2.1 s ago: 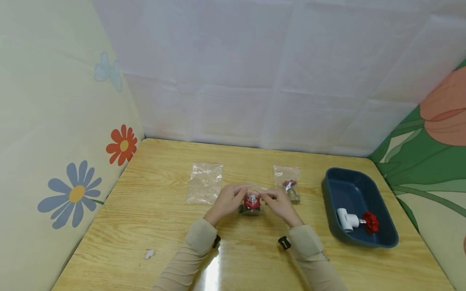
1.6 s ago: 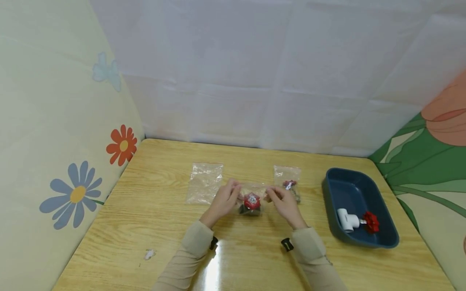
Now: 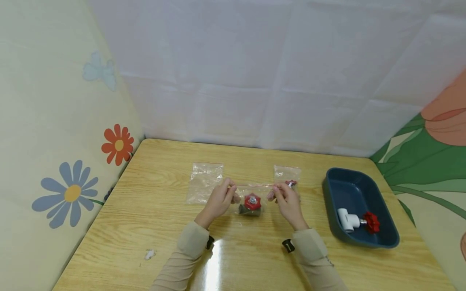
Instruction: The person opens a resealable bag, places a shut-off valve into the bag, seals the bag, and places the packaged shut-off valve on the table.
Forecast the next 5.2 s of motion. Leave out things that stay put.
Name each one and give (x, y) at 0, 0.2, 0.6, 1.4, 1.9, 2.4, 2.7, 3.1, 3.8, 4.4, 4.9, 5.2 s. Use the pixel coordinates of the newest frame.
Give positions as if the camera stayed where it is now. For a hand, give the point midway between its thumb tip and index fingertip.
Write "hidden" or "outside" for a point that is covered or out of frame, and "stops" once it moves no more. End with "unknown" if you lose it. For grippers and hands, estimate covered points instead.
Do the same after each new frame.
left hand: (238, 190) (239, 190) (242, 189) (242, 190) (245, 191) (247, 191) (249, 192) (249, 191) (251, 193) stops
right hand: (275, 190) (275, 190) (272, 190) (272, 191) (269, 193) (269, 194) (268, 193) (266, 193) (263, 193) stops

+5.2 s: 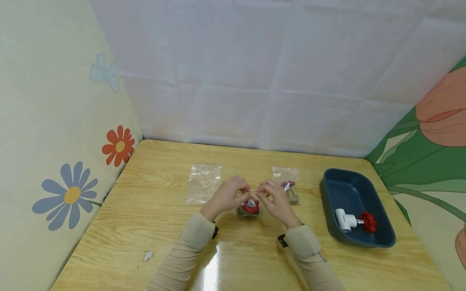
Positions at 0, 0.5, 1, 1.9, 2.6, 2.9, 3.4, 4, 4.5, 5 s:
clear bag containing dark valve with red handwheel: (250, 205) (249, 206) (249, 206) (249, 204) (250, 202) (250, 202) (249, 201) (255, 204) (267, 200) (270, 197)
left hand: (251, 196) (252, 195) (253, 195) (252, 194) (246, 197) (247, 197) (246, 196) (251, 195) (264, 192) (267, 188)
right hand: (258, 195) (257, 195) (257, 194) (263, 194) (265, 192) (261, 194) (256, 199) (262, 196) (276, 192) (279, 188)

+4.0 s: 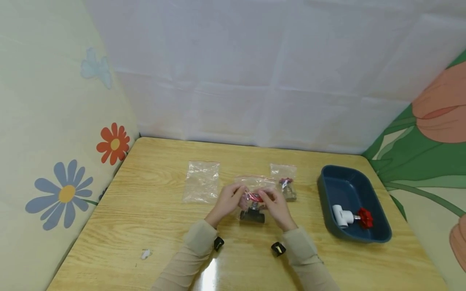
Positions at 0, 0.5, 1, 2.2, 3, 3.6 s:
clear bag containing dark valve with red handwheel: (253, 201) (266, 198) (269, 195) (248, 178) stops
left hand: (250, 192) (263, 189) (266, 186) (243, 172) (238, 173) (230, 158)
right hand: (260, 193) (274, 189) (277, 186) (253, 172) (253, 173) (264, 164)

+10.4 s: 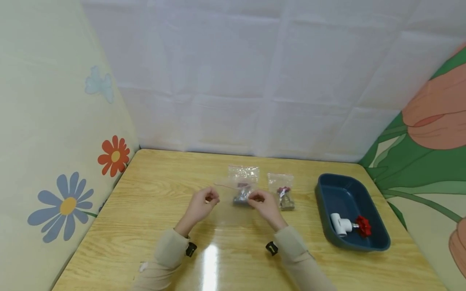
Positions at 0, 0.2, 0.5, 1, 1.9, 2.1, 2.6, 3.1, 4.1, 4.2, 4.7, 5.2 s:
empty clear resealable bag: (233, 205) (237, 208) (241, 207) (243, 210) (248, 212) (248, 212) (250, 211) (248, 213) (245, 213) (245, 213) (242, 214) (241, 215)
left hand: (219, 201) (223, 203) (228, 205) (232, 209) (242, 196) (243, 199) (243, 199) (244, 199) (245, 199) (244, 198) (242, 195) (243, 192)
right hand: (250, 201) (254, 204) (260, 208) (262, 211) (264, 212) (264, 213) (273, 205) (259, 208) (253, 214) (253, 215) (251, 220) (248, 221)

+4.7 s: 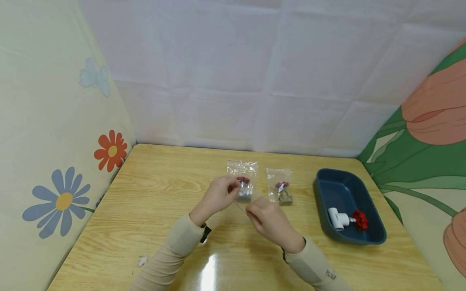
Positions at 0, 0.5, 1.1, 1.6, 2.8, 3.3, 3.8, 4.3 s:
empty clear resealable bag: (241, 210) (240, 210) (240, 210) (243, 208) (244, 208) (244, 207) (248, 206) (251, 204)
right hand: (249, 215) (247, 217) (248, 216) (252, 208) (250, 212) (250, 212) (263, 202) (270, 196)

